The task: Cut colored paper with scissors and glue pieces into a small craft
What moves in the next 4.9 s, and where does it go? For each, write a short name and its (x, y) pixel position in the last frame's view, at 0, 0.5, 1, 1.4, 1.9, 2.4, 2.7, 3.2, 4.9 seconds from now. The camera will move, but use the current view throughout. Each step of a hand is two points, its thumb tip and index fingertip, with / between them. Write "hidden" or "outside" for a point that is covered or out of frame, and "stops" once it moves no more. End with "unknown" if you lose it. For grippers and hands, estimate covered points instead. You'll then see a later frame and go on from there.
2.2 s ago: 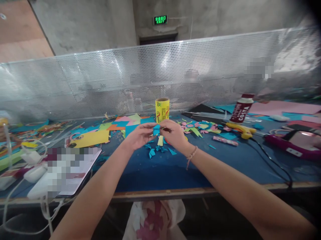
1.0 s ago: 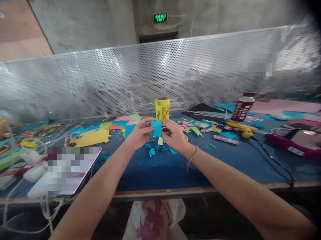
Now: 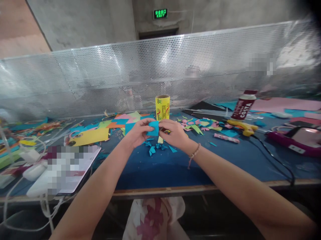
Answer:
small blue paper piece: (153, 128) (153, 128) (153, 127) (154, 126) (156, 126) (157, 124) (153, 123) (155, 123) (163, 120)
left hand: (155, 129)/(155, 122) (154, 132)/(155, 123) (152, 130)/(157, 122) (154, 131)/(158, 122) (153, 129)/(157, 120) (153, 126)/(154, 117) (152, 123)/(151, 116) (154, 124)/(152, 116) (149, 125)/(159, 121)
right hand: (160, 129)/(157, 132) (156, 132)/(154, 131) (158, 129)/(156, 131) (159, 129)/(157, 131) (160, 127)/(159, 132) (161, 127)/(159, 129) (159, 127)/(155, 123) (158, 123)/(159, 124) (168, 122)/(168, 119)

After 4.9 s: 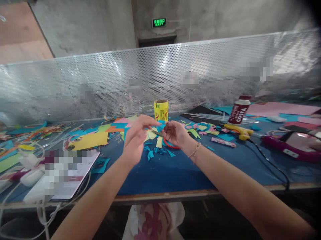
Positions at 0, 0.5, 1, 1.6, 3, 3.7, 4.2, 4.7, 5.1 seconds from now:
small blue paper piece: (161, 125) (161, 125) (161, 125) (162, 126) (163, 127) (161, 129) (161, 131) stops
right hand: (166, 126)/(166, 123) (167, 126)/(168, 123) (167, 125)/(168, 122) (164, 121)/(164, 122) (165, 123)/(167, 125) (162, 124)/(164, 127) (162, 124)/(164, 126) (163, 127)/(163, 129) (162, 127)/(163, 129)

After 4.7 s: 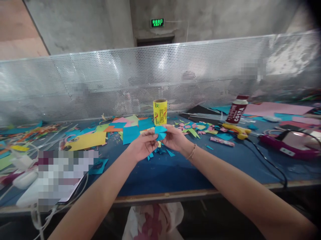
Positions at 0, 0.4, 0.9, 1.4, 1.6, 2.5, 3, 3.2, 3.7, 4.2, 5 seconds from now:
small blue paper piece: (160, 132) (161, 132) (162, 128) (162, 132) (162, 132) (160, 132) (158, 132) (158, 131) (156, 130) (154, 129) (153, 128)
left hand: (157, 135)/(156, 132) (157, 135)/(155, 131) (159, 135)/(159, 129) (159, 137)/(160, 132) (160, 136)/(159, 132) (159, 137)/(158, 133) (157, 136)/(154, 131) (157, 136)/(154, 131) (157, 132)/(154, 129) (153, 130)/(150, 127) (151, 130)/(148, 124)
right hand: (163, 127)/(163, 128) (162, 127)/(163, 129) (163, 124)/(164, 125) (161, 127)/(161, 128) (161, 127)/(161, 128) (161, 126)/(162, 126) (159, 127)/(160, 126) (159, 127)/(159, 126) (160, 126)/(160, 126) (162, 128)/(161, 127) (156, 131)/(158, 126)

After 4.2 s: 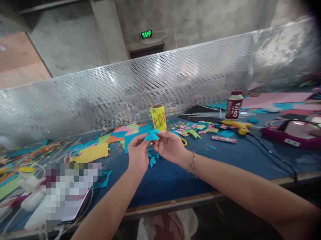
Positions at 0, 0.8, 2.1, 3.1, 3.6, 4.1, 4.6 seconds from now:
right hand: (159, 134)/(159, 133) (154, 137)/(155, 133) (154, 136)/(157, 134) (152, 140)/(154, 138) (155, 137)/(148, 129) (153, 138)/(148, 133) (153, 136)/(152, 133)

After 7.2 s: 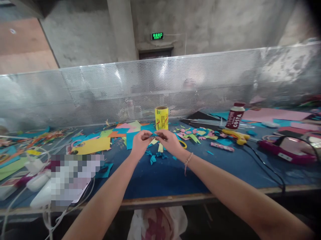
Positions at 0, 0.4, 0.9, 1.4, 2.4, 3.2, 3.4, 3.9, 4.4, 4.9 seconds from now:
left hand: (154, 137)/(152, 135) (153, 135)/(153, 135) (154, 136)/(154, 136) (155, 137)/(154, 136) (155, 137)/(153, 137) (155, 137)/(154, 139) (156, 138)/(154, 140) (156, 137)/(155, 143) (158, 139)/(156, 142) (156, 138)/(154, 141)
right hand: (157, 137)/(154, 134) (157, 136)/(154, 135) (157, 137)/(155, 136) (158, 135)/(156, 136) (155, 139)/(153, 139) (155, 140)/(155, 141) (155, 139)/(156, 143) (157, 136)/(159, 139) (157, 138)/(159, 141) (156, 140)/(160, 145)

